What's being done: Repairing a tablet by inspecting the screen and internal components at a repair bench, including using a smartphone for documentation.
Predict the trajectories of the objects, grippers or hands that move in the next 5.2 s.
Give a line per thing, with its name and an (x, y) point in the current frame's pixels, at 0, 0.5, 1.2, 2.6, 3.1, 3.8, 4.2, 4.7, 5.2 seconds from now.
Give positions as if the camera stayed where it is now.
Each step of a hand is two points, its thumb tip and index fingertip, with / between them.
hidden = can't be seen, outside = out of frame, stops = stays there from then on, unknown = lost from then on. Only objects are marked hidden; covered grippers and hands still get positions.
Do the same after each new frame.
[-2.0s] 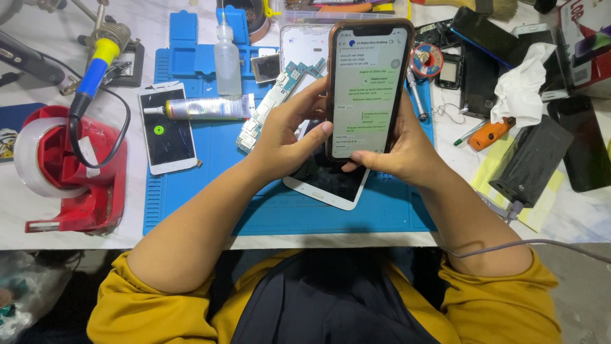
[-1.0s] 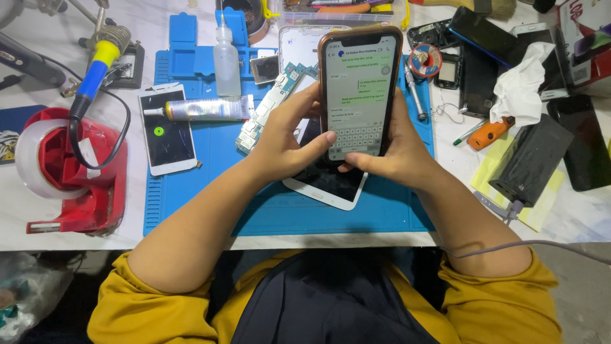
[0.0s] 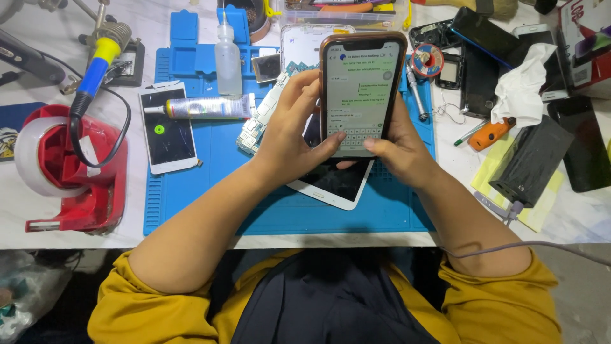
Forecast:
left hand: (344, 129)/(332, 70) (345, 131)/(334, 72) (344, 131)/(337, 73) (345, 132)/(337, 75) (345, 132)/(337, 77) (344, 132)/(339, 75) (342, 135)/(338, 75) (338, 143)/(335, 74) (336, 143)/(334, 73)
right hand: (363, 141)/(366, 87) (382, 125)/(370, 83) (381, 127)/(368, 84) (367, 146)/(368, 87) (367, 148)/(367, 91) (369, 150)/(368, 88) (367, 150)/(367, 89) (365, 152)/(370, 83) (363, 154)/(368, 83)

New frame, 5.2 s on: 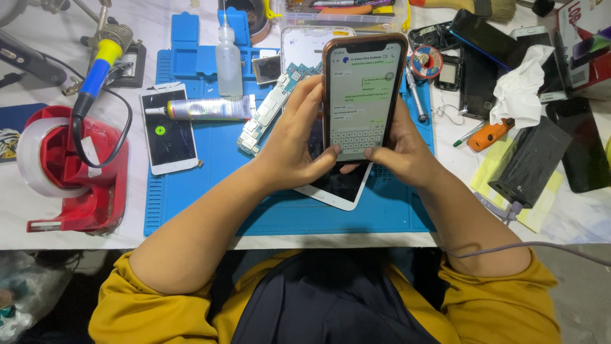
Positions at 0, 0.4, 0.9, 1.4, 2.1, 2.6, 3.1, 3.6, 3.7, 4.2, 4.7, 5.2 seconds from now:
smartphone in brown case: (363, 99) (363, 99) (361, 99) (352, 101) (397, 84) outside (547, 164) (543, 165) (543, 165) (543, 165) (539, 162) (561, 167)
left hand: (336, 143)/(335, 74) (339, 143)/(335, 74) (340, 140)/(335, 74) (322, 105)/(341, 91) (331, 124)/(322, 137) (311, 113)/(326, 85) (309, 109)/(319, 92) (330, 135)/(338, 102) (328, 135)/(336, 96) (326, 131)/(332, 91) (323, 129)/(330, 92) (337, 137)/(347, 107)
right hand: (363, 155)/(369, 84) (365, 149)/(367, 84) (359, 157)/(367, 79) (379, 127)/(374, 78) (488, 97)/(410, 53) outside outside/(585, 165) (573, 176)/(575, 175) (588, 178)/(566, 179) (579, 162)/(555, 157) (555, 179)/(567, 174) (581, 191)/(567, 174)

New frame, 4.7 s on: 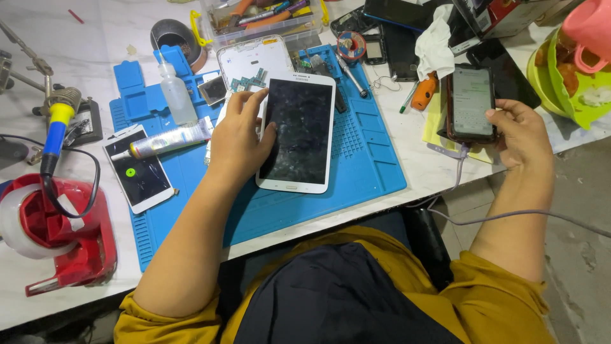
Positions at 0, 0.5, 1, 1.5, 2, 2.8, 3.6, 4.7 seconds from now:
smartphone in brown case: (473, 102) (481, 99) (366, 107) (340, 124) (341, 123) (334, 131) (335, 131) (340, 129)
left hand: (272, 126)/(266, 92) (284, 128)/(284, 100) (296, 137)/(301, 105) (311, 152)/(320, 146) (312, 152)/(320, 127) (311, 140)/(308, 100) (320, 175)/(326, 160) (307, 140)/(289, 92)
right hand: (488, 112)/(496, 105) (500, 113)/(486, 103) (406, 128)/(384, 100) (367, 166)/(361, 115) (368, 165)/(361, 115) (356, 169)/(349, 122) (359, 168)/(349, 120) (360, 169)/(355, 119)

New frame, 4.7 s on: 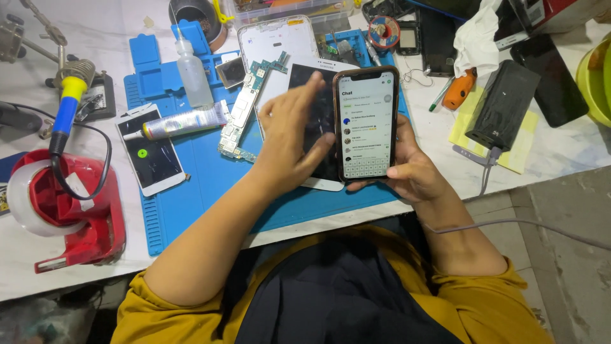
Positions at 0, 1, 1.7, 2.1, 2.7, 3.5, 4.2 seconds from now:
smartphone in brown case: (367, 124) (368, 121) (371, 122) (373, 122) (384, 113) (357, 73) (389, 95)
left hand: (331, 134)/(317, 80) (352, 157)/(331, 99) (353, 143)/(352, 109) (357, 154)/(350, 107) (354, 204)/(336, 116) (344, 271)/(231, 18) (359, 307)/(292, 43)
right hand: (386, 171)/(385, 114) (376, 149)/(387, 117) (376, 161)/(386, 119) (377, 161)/(387, 117) (398, 188)/(404, 91) (433, 176)/(376, 10) (453, 193)/(400, 23)

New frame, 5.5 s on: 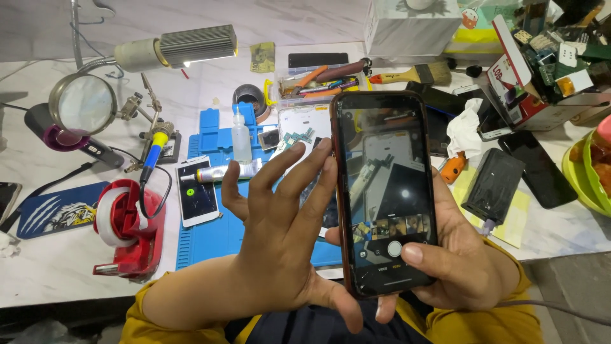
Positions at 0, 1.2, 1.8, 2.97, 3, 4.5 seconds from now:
smartphone in brown case: (386, 193) (394, 194) (394, 193) (340, 158) (336, 157) (316, 159)
left hand: (356, 337)/(333, 163) (366, 334)/(341, 163) (370, 335)/(341, 162) (291, 159)/(310, 120) (286, 148)/(314, 119) (286, 154)/(307, 148)
right hand: (405, 251)/(394, 161) (412, 253)/(407, 159) (412, 251)/(405, 159) (363, 204)/(357, 136) (360, 203)/(352, 141) (326, 202)/(326, 154)

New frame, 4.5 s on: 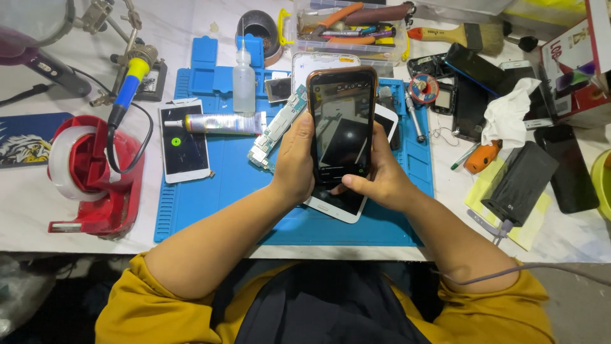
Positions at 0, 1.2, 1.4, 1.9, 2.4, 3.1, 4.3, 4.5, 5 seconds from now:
smartphone in brown case: (342, 127) (357, 126) stops
left hand: (306, 116)/(333, 112) (341, 150)/(338, 97) (341, 153)/(337, 97) (346, 162)/(339, 99) (340, 160)/(343, 100) (336, 164)/(340, 99) (337, 175)/(342, 100) stops
right hand: (344, 180)/(354, 123) (353, 169)/(370, 111) (354, 178)/(369, 110) (362, 161)/(367, 114) (363, 168)/(369, 115) (359, 172)/(367, 114) (352, 167)/(369, 111) (352, 174)/(369, 111) (367, 172)/(372, 114)

